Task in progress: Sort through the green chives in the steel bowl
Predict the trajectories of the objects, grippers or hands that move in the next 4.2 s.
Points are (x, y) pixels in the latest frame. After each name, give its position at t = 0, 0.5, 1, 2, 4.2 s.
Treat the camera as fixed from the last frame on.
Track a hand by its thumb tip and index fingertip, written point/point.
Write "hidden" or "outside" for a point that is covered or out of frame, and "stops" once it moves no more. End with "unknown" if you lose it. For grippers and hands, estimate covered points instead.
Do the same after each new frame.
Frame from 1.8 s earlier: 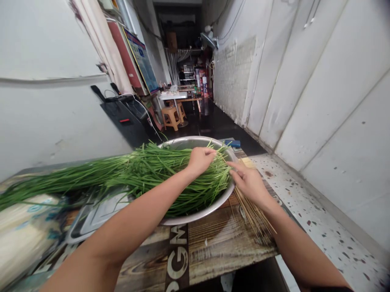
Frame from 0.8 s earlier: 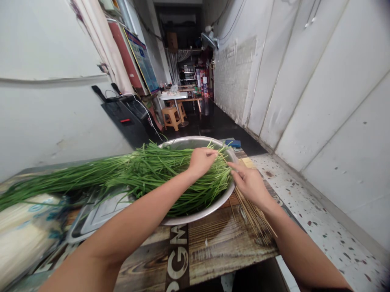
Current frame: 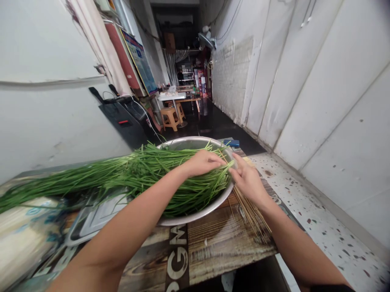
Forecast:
left hand: (221, 163)/(226, 165) (208, 163)/(210, 161) (206, 162)/(208, 166) (213, 153)/(214, 151) (208, 155)/(212, 156)
right hand: (232, 169)/(232, 152) (233, 171)/(233, 158) (233, 171)/(233, 176) (232, 170)/(226, 174) (232, 170)/(226, 174)

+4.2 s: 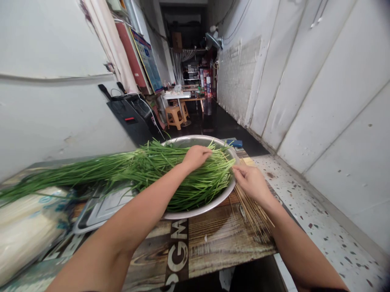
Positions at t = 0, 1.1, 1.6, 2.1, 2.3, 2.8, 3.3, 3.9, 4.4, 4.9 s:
left hand: (211, 154)/(214, 155) (216, 152)/(217, 152) (216, 152)/(217, 151) (225, 163)/(229, 164) (213, 153)/(217, 153) (212, 158)/(214, 159) (216, 153)/(218, 151) stops

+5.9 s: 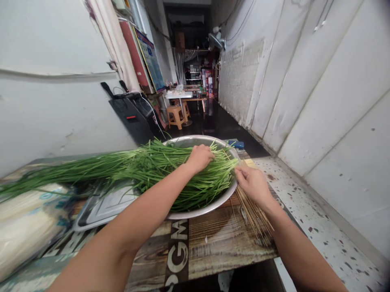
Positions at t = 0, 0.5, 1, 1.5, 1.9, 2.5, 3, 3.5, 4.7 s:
left hand: (211, 158)/(214, 160) (215, 152)/(217, 154) (218, 151)/(220, 151) (218, 151)/(220, 151) (219, 151)/(221, 152) (226, 158)/(229, 159) (211, 156)/(213, 155) (208, 155)/(207, 154) (216, 152)/(219, 150)

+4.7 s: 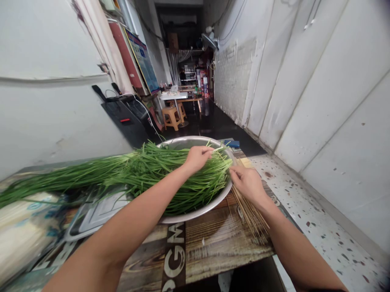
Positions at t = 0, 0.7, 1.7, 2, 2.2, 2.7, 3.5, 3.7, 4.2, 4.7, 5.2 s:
left hand: (211, 153)/(214, 150) (210, 152)/(214, 150) (211, 153)/(215, 151) (211, 154)/(215, 152) (211, 154)/(215, 152) (211, 154)/(215, 153) (215, 156)/(219, 156) (221, 162)/(225, 162) (203, 157)/(204, 157) (209, 150)/(215, 148) (210, 153)/(214, 150)

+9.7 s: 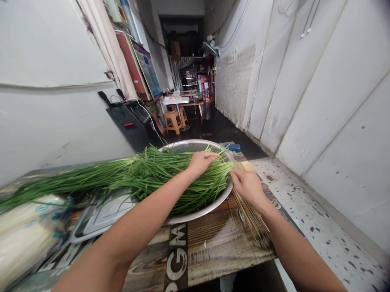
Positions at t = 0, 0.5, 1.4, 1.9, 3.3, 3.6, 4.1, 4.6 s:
left hand: (214, 158)/(217, 155) (217, 161)/(222, 159) (212, 157)/(216, 155) (213, 155)/(216, 158) (214, 158)/(217, 155) (214, 159)/(218, 156) (220, 164)/(225, 163) (204, 160)/(205, 158)

